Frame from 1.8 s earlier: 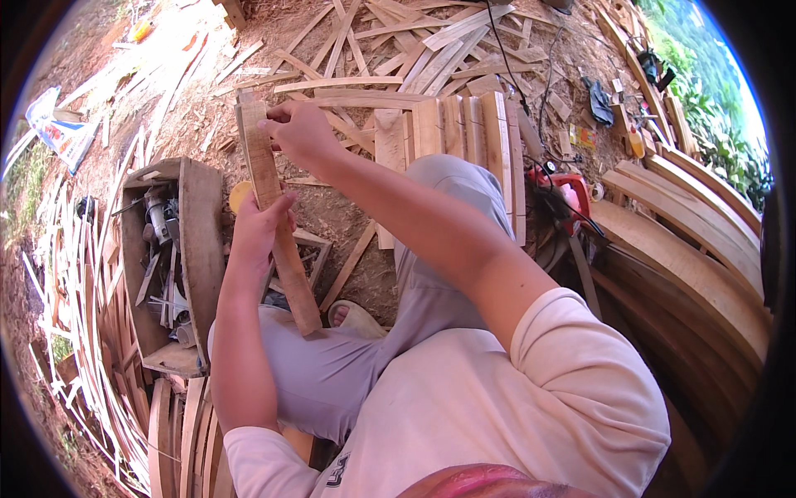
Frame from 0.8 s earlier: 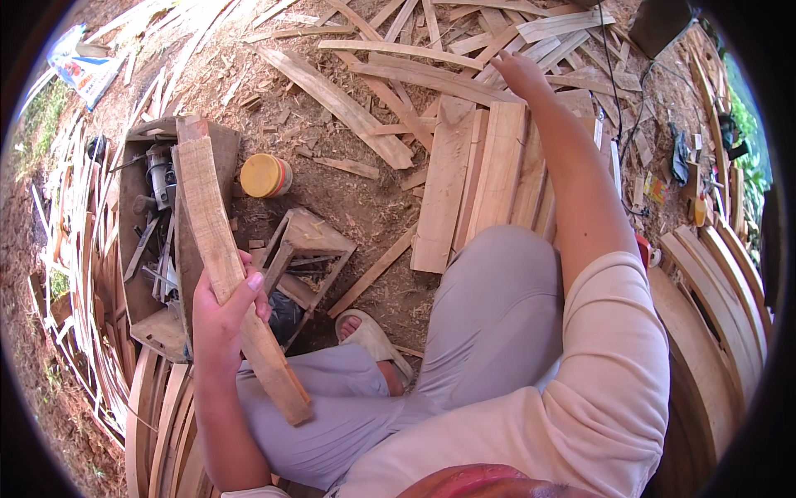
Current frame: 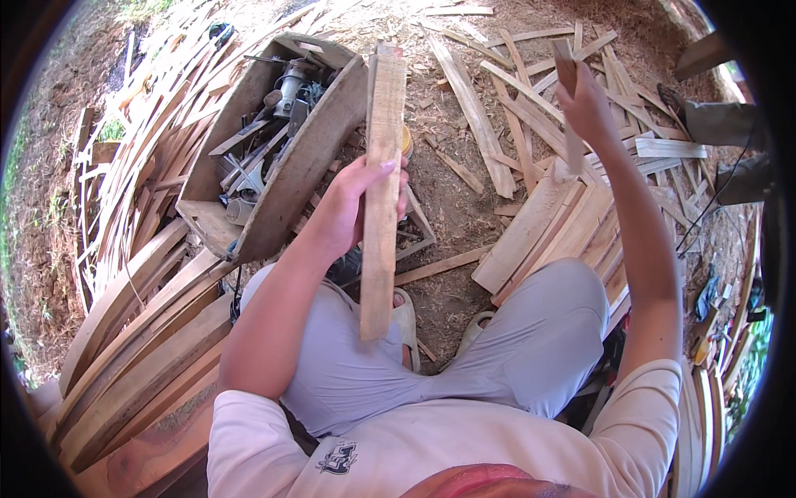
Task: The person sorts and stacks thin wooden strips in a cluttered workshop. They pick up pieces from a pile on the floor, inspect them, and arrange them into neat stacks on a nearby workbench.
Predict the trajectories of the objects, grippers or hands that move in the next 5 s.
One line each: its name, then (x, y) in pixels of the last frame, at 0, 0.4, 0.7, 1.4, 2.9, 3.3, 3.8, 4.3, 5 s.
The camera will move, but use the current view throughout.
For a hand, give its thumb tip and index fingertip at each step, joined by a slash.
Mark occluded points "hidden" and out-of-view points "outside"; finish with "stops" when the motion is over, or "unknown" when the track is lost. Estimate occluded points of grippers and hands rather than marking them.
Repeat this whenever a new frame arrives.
bundle of thin wooden strips: (382, 193) (428, 166) (429, 161) (421, 157) (435, 181) (447, 192) (469, 202) (462, 201) (387, 164)
short pale tapered wooden strip: (570, 106) (501, 192) (493, 205) (474, 203) (505, 198) (544, 196) (502, 185) (492, 188) (466, 186)
left hand: (394, 167)/(403, 168) (430, 126)/(442, 126) (436, 123)/(450, 128) (425, 115)/(430, 113) (451, 142)/(460, 139) (468, 176)/(477, 164) (488, 194)/(497, 175) (492, 197)/(493, 171) (396, 122)/(404, 127)
right hand: (562, 83)/(571, 70) (454, 132)/(470, 138) (439, 169)/(450, 160) (449, 160)/(449, 151) (523, 108)/(514, 138) (569, 102)/(548, 97) (559, 100)/(547, 102) (547, 99)/(548, 105) (535, 156)/(531, 154)

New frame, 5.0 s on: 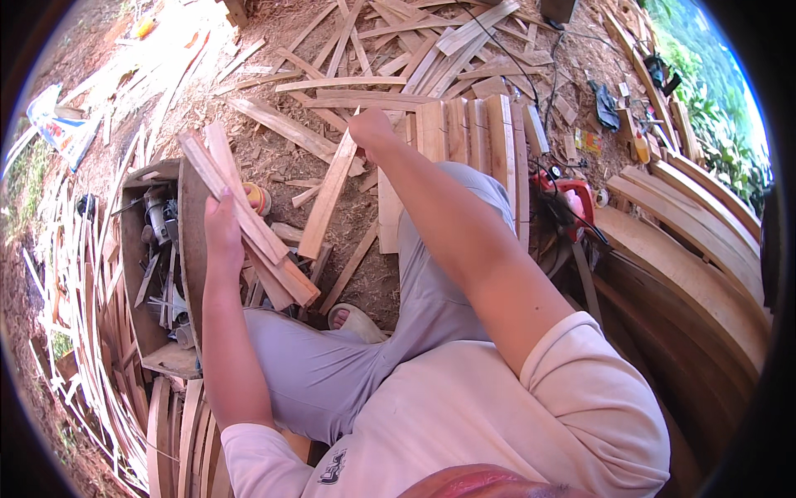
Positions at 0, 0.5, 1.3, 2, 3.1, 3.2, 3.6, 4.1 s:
bundle of thin wooden strips: (244, 222) (249, 214) (254, 228) (235, 276) (302, 208) stops
short pale tapered wooden strip: (331, 189) (300, 111) stops
rough brown wooden strip: hidden hidden hidden hidden (340, 179) (343, 173) (337, 165) (319, 165)
left hand: (227, 188)/(238, 186) (218, 187)/(229, 179) (242, 194)/(246, 196) (233, 264)/(234, 257) (300, 181)/(310, 164) (302, 184)/(310, 166) (306, 190)/(310, 173) (304, 191)/(311, 176)
right hand: (352, 127)/(350, 128) (250, 201)/(265, 203) (307, 167)/(342, 163) (467, 72)/(467, 72) (321, 56)/(321, 59) (327, 47)/(327, 50) (321, 45)/(319, 48) (314, 47)/(313, 51)

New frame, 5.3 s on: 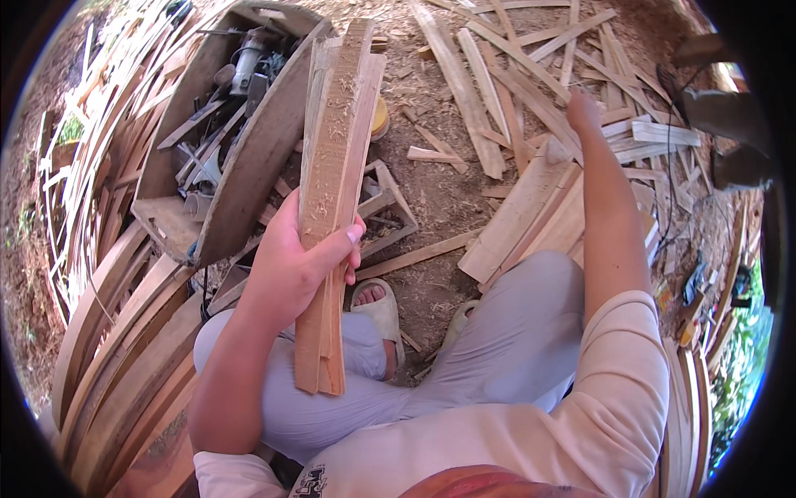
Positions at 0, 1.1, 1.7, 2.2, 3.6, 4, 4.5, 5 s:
bundle of thin wooden strips: (328, 218) (418, 141) (421, 136) (408, 132) (352, 116) (348, 113) (351, 122) (363, 134)
rough brown wooden strip: (328, 199) (437, 149) (433, 136) hidden hidden hidden hidden hidden
whitish wooden strip: hidden (446, 34) (438, 48) (422, 79) (363, 107) (359, 102) (363, 116) (376, 128)
left hand: (362, 223)/(349, 201) (411, 76)/(426, 96) (392, 70)/(429, 82) (379, 68)/(401, 80) (372, 66)/(345, 52) (357, 67)/(352, 72) (352, 56)/(364, 60) (373, 69)/(373, 79)
right hand: (572, 104)/(574, 95) (419, 148)/(444, 131) (448, 127)/(441, 129) (436, 140)/(420, 120) (371, 152)/(370, 159) (359, 163)/(382, 147) (353, 174)/(377, 160) (357, 223)/(367, 210)

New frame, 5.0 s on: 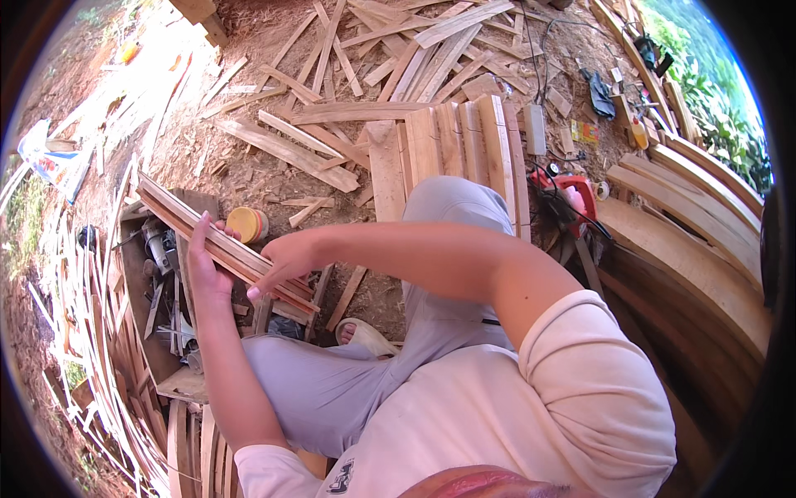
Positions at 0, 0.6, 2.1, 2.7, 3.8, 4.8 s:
bundle of thin wooden strips: (226, 251) (216, 292) (220, 302) (213, 245) (220, 230) (229, 243)
whitish wooden strip: (230, 243) (219, 284) (218, 290) hidden hidden hidden
pair of thin wooden strips: hidden hidden (287, 55) (249, 180) (225, 204) (241, 236)
left hand: (204, 214)/(211, 217) (229, 283)/(223, 278) (245, 300)/(237, 294) (207, 212)/(209, 211) (184, 202)/(201, 195) (215, 215)/(223, 206)
right hand: (252, 300)/(268, 287) (448, 75)/(459, 74) (314, 72)/(315, 52) (263, 197)/(252, 189) (292, 250)/(279, 238) (277, 275)/(275, 240)

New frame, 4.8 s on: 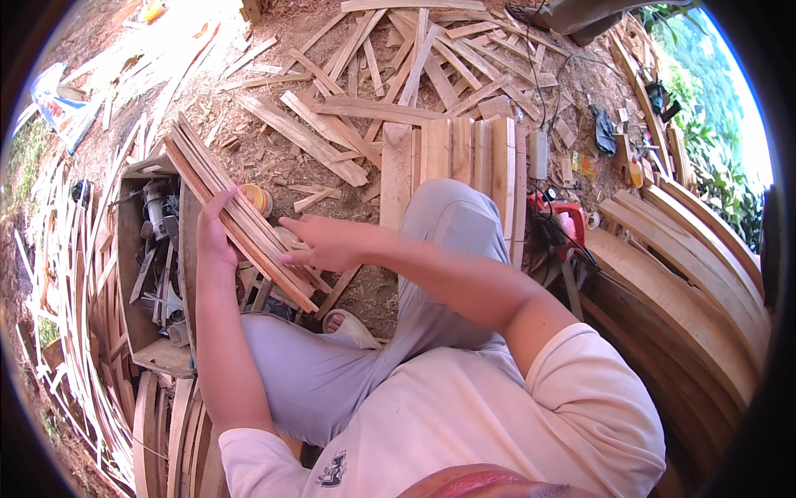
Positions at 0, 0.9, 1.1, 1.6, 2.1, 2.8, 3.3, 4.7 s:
bundle of thin wooden strips: (239, 217) (222, 284) (222, 281) (225, 282) (232, 278) (246, 213) (260, 221) (237, 282)
slender pointed wooden strip: hidden hidden hidden (476, 94) (434, 30) (261, 176) (274, 213) (245, 273)
left hand: (230, 187)/(236, 180) (229, 270)/(222, 264) (230, 271)/(223, 263) (239, 273)/(231, 264) (249, 269)/(241, 261) (241, 189)/(251, 180) (259, 191)/(259, 187) (247, 277)/(241, 270)
right hand: (285, 255)/(284, 221) (458, 101)/(460, 104) (463, 98)/(468, 102) (461, 94)/(462, 95) (423, 31)/(431, 20) (265, 181)/(254, 169) (270, 205)/(261, 189) (471, 76)/(469, 73)

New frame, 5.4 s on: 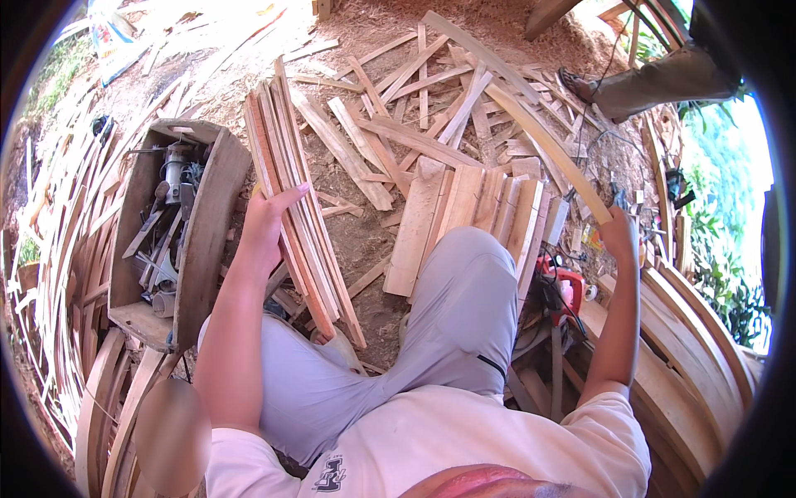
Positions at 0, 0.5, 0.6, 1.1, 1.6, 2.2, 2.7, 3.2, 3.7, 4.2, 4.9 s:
bundle of thin wooden strips: (296, 212) (283, 177) (275, 175) (249, 183) (253, 181) (254, 195) (259, 194) (271, 193) (281, 195) (245, 240) (225, 262)
slender pointed wooden strip: (315, 212) (301, 171) (293, 166) hidden hidden hidden hidden hidden hidden hidden hidden
long curved yellowish wooden strip: (553, 147) (389, 88) (342, 98) (266, 150) (278, 167) (278, 183) (276, 184) (288, 181) (297, 189) (259, 234) (239, 249)
left hand: (304, 183)/(303, 183) (277, 150)/(291, 151) (266, 147)/(283, 147) (219, 144)/(241, 136) (230, 141)/(259, 130) (237, 147)/(249, 141) (241, 152)/(250, 148) (256, 153)/(257, 151) (283, 160)/(293, 168) (251, 220)/(247, 219) (244, 263)/(243, 258)
right hand: (608, 225)/(607, 217) (478, 225)/(473, 204) (431, 239)/(422, 216) (382, 269)/(355, 243) (381, 276)/(355, 257) (359, 282)/(336, 267) (314, 286)/(341, 219) (295, 249)/(323, 210) (280, 273)/(318, 233) (462, 143)/(466, 144) (486, 79)/(488, 79)

